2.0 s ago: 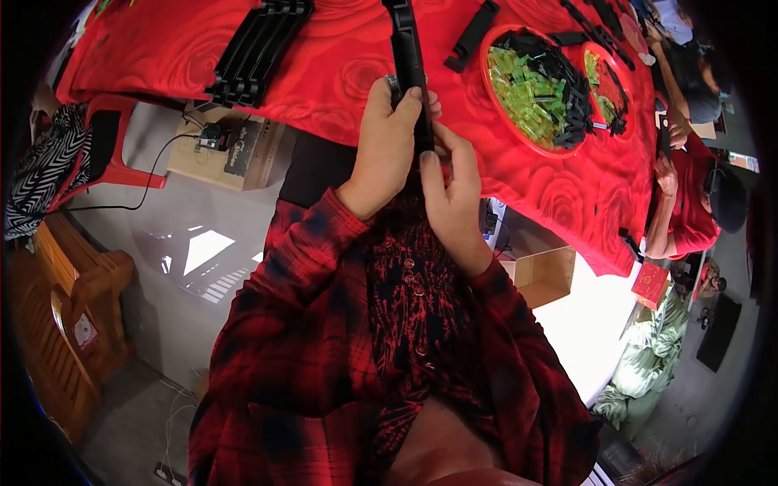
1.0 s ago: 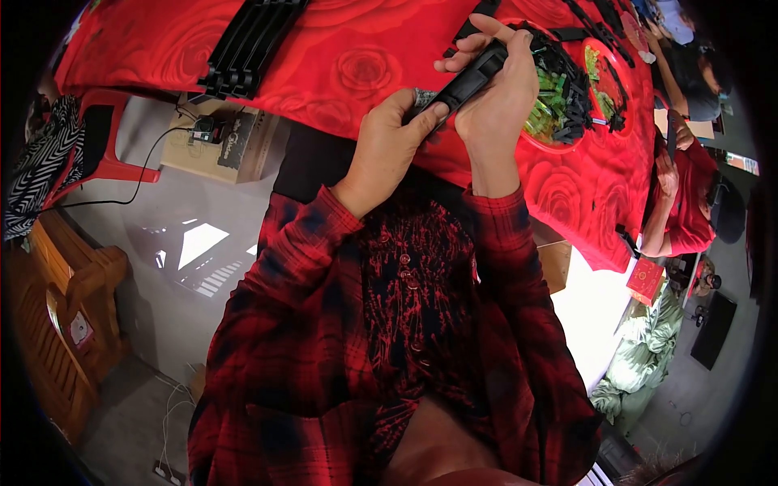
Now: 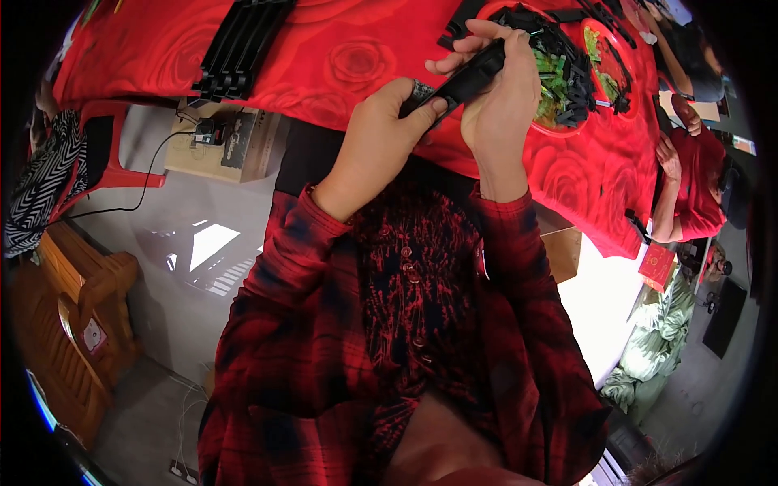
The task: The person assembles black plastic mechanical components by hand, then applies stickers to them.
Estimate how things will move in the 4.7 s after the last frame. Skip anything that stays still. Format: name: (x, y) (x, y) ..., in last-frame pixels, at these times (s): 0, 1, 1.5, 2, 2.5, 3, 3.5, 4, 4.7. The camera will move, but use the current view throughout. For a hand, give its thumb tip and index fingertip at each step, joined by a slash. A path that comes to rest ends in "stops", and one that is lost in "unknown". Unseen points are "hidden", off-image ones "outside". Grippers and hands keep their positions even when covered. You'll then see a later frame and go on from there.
black plastic level frame: (444, 98) (449, 116) (437, 117) (434, 107) (416, 102) (417, 84) (425, 83) stops
small green level vial: hidden hidden hidden hidden (546, 74) (504, 74) (450, 79) (438, 86) (437, 86)
left hand: (441, 105)/(423, 117) (442, 124)/(427, 130) (418, 96)/(438, 117) (425, 103)/(434, 117) (409, 104)/(403, 90) (410, 105)/(404, 67) (401, 105)/(406, 86) (393, 107)/(406, 95) (390, 111)/(407, 95)
right hand: (529, 39)/(473, 25) (525, 52)/(481, 54) (514, 50)/(471, 45) (503, 45)/(459, 42) (540, 87)/(542, 82) (527, 79)/(532, 77) (458, 86)/(456, 78) (447, 89)/(449, 82) (447, 90)/(447, 82)

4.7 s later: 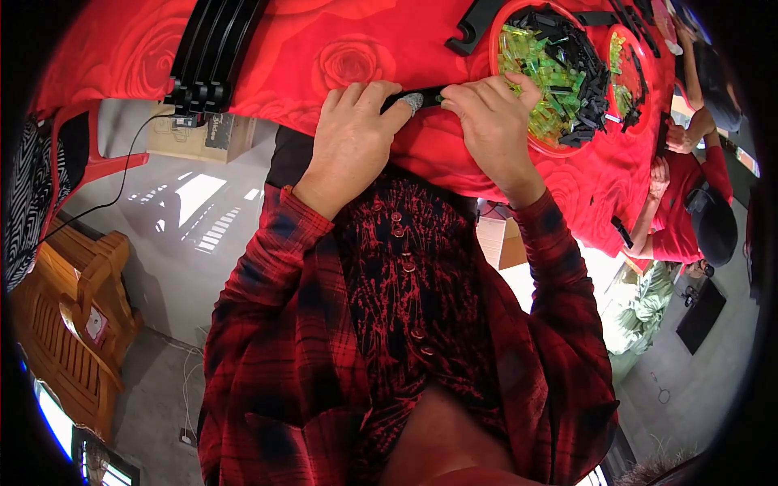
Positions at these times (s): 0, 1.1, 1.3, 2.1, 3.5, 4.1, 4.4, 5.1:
black plastic level frame: (425, 98) (412, 97) (412, 97) (403, 104) (415, 97) stops
small green level vial: (439, 98) (440, 97) (440, 97) (437, 126) hidden hidden hidden hidden
left hand: (385, 122)/(405, 105) (375, 118)/(368, 86) (377, 119)/(371, 91) (385, 105)/(361, 96) (432, 133)/(384, 79) (434, 131)/(388, 97) (429, 129)/(385, 82) (427, 127)/(385, 89)
right hand: (450, 102)/(451, 97) (451, 99)/(449, 96) (450, 99)/(450, 95) (447, 124)/(447, 118) (423, 75)/(430, 72) (421, 80)/(422, 78) (422, 75)/(426, 76) (422, 70)/(432, 72)

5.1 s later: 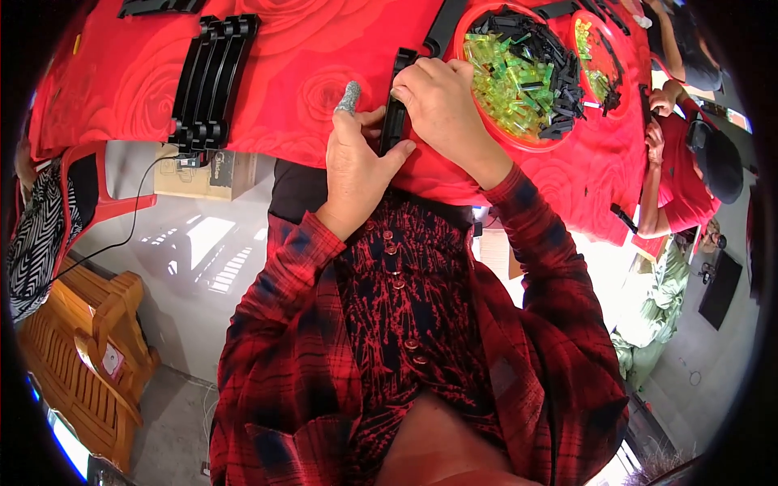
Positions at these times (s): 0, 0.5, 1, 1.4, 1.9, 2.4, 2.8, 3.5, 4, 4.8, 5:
black plastic level frame: (394, 117) (392, 120) (396, 113) (380, 109) (366, 134) (425, 151) (471, 205) (447, 205) (426, 168) (421, 149) (415, 144)
left hand: (410, 145)/(367, 115) (410, 147)/(369, 120) (399, 141)/(370, 100) (383, 140)/(359, 116) (373, 150)/(342, 111) (387, 156)/(343, 145) (437, 215)/(438, 188) (419, 176)/(457, 188) (409, 154)/(434, 152) (403, 142)/(417, 140) (398, 139)/(409, 135)
right hand: (397, 92)/(405, 93) (392, 97)/(402, 96) (417, 90)/(418, 88) (501, 94)/(503, 81) (386, 198)/(398, 148) (471, 185)/(471, 152) (504, 173)/(497, 160) (506, 135)/(509, 104) (429, 190)/(448, 153) (420, 173)/(440, 136) (416, 170)/(434, 133)

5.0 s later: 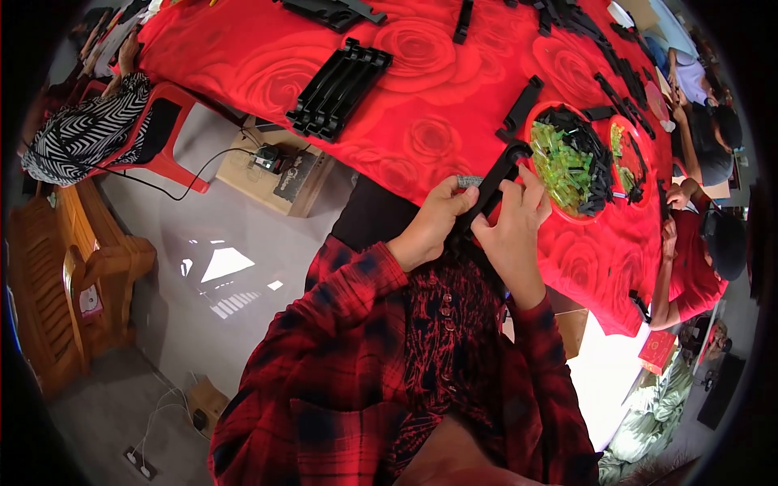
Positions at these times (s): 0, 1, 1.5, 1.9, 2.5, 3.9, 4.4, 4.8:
black plastic level frame: (489, 190) (395, 110) (385, 110) (373, 106) stops
black plastic level frame: (520, 108) (520, 108) (520, 108) (520, 108) (520, 108) (484, 127) (490, 133) (496, 136)
left hand: (475, 185)/(481, 186) (330, 116)/(330, 109) (276, 117)/(269, 106) (298, 112)/(295, 99) (343, 98)/(341, 84) (469, 107)/(490, 131) (481, 120)/(500, 134) (487, 123)/(506, 134)
right hand: (483, 214)/(505, 182) (397, 120)/(406, 102) (399, 108)/(409, 85) (370, 116)/(388, 104) (449, 128)/(456, 110) (561, 178)/(565, 171) (552, 173)/(561, 164) (518, 120)/(520, 115)

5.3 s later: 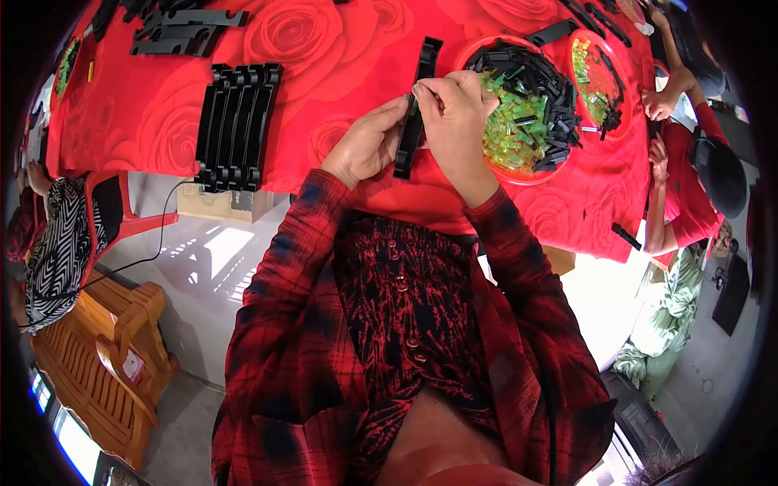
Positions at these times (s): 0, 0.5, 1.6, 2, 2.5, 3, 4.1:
left hand: (399, 100)/(423, 98) (402, 103)/(424, 101) (422, 124)/(419, 102) (420, 123)/(417, 104) (411, 120)/(416, 102) (408, 118)/(419, 96) (423, 123)/(422, 97)
right hand: (416, 92)/(423, 89) (420, 98)/(423, 94) (424, 102)/(428, 95) (426, 101)/(431, 96) (421, 104)/(423, 94) (436, 90)/(444, 80) (424, 91)/(424, 85)

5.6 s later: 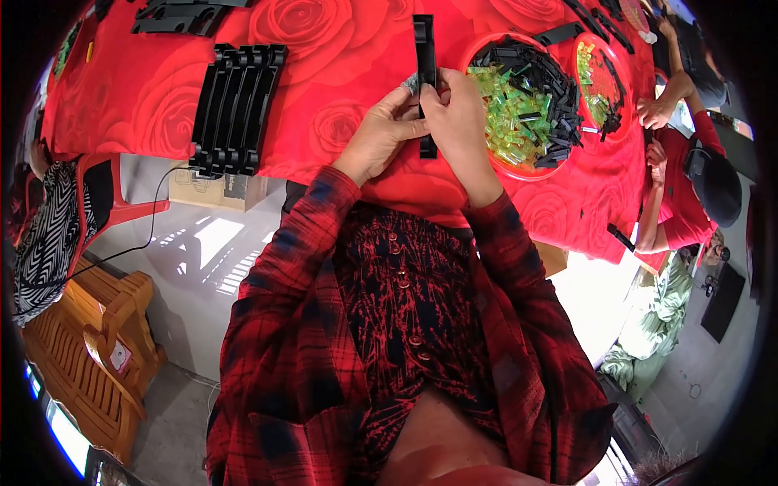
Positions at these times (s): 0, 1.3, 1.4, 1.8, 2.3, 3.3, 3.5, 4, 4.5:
black plastic level frame: (427, 86) (424, 95) (426, 95) (428, 98) (419, 113) (398, 107) (390, 108) (395, 114) (398, 118)
small green level vial: hidden (421, 94) (422, 94) (425, 99) (419, 108) (400, 108) (393, 110) hidden hidden
left hand: (430, 120)/(430, 83) (422, 119)/(424, 83) (423, 121)/(425, 84) (427, 125)/(433, 92) (402, 118)/(421, 100) (380, 103)/(391, 83) (373, 102)/(388, 87) (380, 105)/(393, 98) (385, 107)/(395, 104)
right hand: (426, 88)/(436, 78) (422, 99)/(425, 87) (423, 101)/(428, 88) (435, 104)/(441, 92) (468, 96)/(476, 75) (405, 150)/(423, 127) (400, 154)/(415, 132) (408, 128)/(400, 103) (404, 127)/(405, 105)

